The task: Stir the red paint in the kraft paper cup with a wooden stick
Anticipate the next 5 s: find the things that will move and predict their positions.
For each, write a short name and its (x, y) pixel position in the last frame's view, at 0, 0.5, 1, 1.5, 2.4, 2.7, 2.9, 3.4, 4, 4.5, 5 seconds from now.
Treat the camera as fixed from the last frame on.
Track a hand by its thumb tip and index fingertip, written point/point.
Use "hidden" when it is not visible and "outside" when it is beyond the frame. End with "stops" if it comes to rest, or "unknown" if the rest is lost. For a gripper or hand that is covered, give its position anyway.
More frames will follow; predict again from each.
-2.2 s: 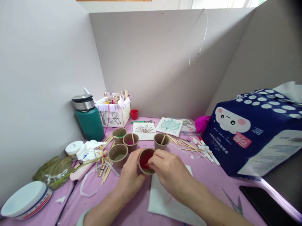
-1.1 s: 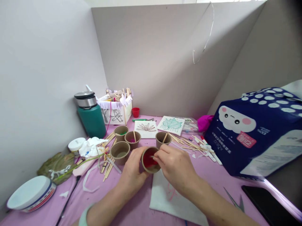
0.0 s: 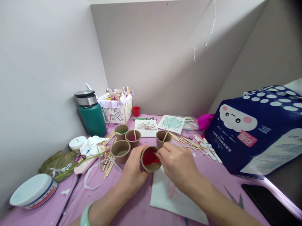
wooden stirring stick: (156, 154) (152, 158) (149, 158) (154, 158) (151, 160) (155, 154) (151, 159) (151, 157) (152, 161) (155, 157) (156, 153)
right hand: (160, 153)/(161, 159) (157, 155)/(159, 162) (155, 157)/(155, 162) (158, 155)/(160, 161) (156, 156)/(157, 161) (160, 153)/(161, 160) (157, 156)/(158, 162) (157, 155)/(157, 161) (158, 158)/(160, 164) (159, 154)/(161, 160) (160, 153)/(162, 159)

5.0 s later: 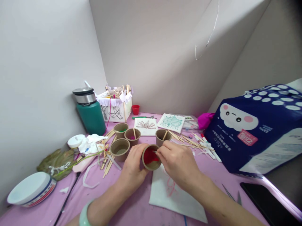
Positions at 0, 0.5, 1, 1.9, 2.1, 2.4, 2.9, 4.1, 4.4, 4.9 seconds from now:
wooden stirring stick: (155, 152) (150, 157) (154, 157) (155, 153) (150, 160) (150, 159) (149, 158) (152, 159) (151, 160) (154, 157)
right hand: (160, 152)/(162, 158) (155, 155)/(156, 159) (157, 153)/(158, 158) (160, 151)/(162, 158) (157, 156)/(158, 163) (155, 156)/(156, 161) (156, 156)/(156, 161) (157, 157)/(159, 163) (157, 159)/(157, 163) (159, 155)/(159, 158)

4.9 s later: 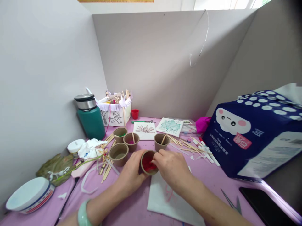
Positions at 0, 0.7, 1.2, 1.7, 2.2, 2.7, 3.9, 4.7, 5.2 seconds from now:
wooden stirring stick: (152, 161) (153, 159) (147, 164) (148, 164) (152, 159) (151, 157) (150, 163) (151, 159) (146, 162)
left hand: (151, 169)/(151, 153) (148, 169)/(150, 154) (147, 167)/(148, 152) stops
right hand: (157, 159)/(157, 162) (158, 161)/(157, 164) (154, 164)/(153, 168) (156, 163)/(155, 168) (158, 161)/(157, 165) (159, 162)/(157, 167) (155, 162)/(157, 167) (160, 157)/(156, 160) (155, 163)/(153, 166)

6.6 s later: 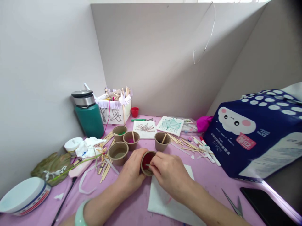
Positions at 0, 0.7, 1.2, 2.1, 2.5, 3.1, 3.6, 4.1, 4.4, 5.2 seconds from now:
wooden stirring stick: (148, 165) (152, 162) (150, 166) (147, 160) (148, 164) (153, 160) (154, 159) stops
right hand: (154, 164)/(154, 167) (158, 163)/(157, 167) (155, 164)/(156, 168) (156, 162)/(152, 166) (156, 165)/(153, 169) (161, 164)/(158, 167) (160, 157)/(157, 161) (165, 157)/(162, 166) (165, 156)/(160, 162) (166, 156)/(162, 163)

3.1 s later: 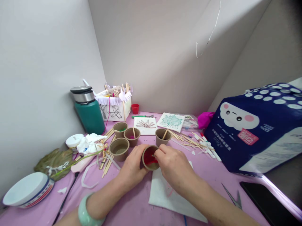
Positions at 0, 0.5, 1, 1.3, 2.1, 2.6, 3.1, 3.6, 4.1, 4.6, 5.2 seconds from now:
right hand: (161, 159)/(158, 162) (161, 153)/(158, 156) (166, 153)/(163, 161) (166, 152)/(161, 157) (167, 152)/(163, 158) (166, 151)/(162, 155) (160, 151)/(157, 154) (159, 150)/(158, 154) (160, 154)/(162, 161) stops

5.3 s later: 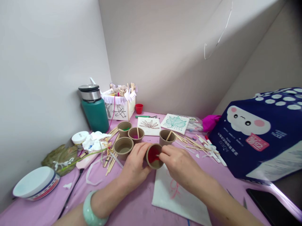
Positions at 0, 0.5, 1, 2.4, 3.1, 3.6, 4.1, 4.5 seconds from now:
right hand: (167, 157)/(164, 164) (169, 153)/(166, 160) (166, 156)/(164, 163) (165, 156)/(163, 160) (162, 157)/(161, 162) (164, 156)/(162, 161) (163, 155)/(161, 159) (161, 156)/(159, 161)

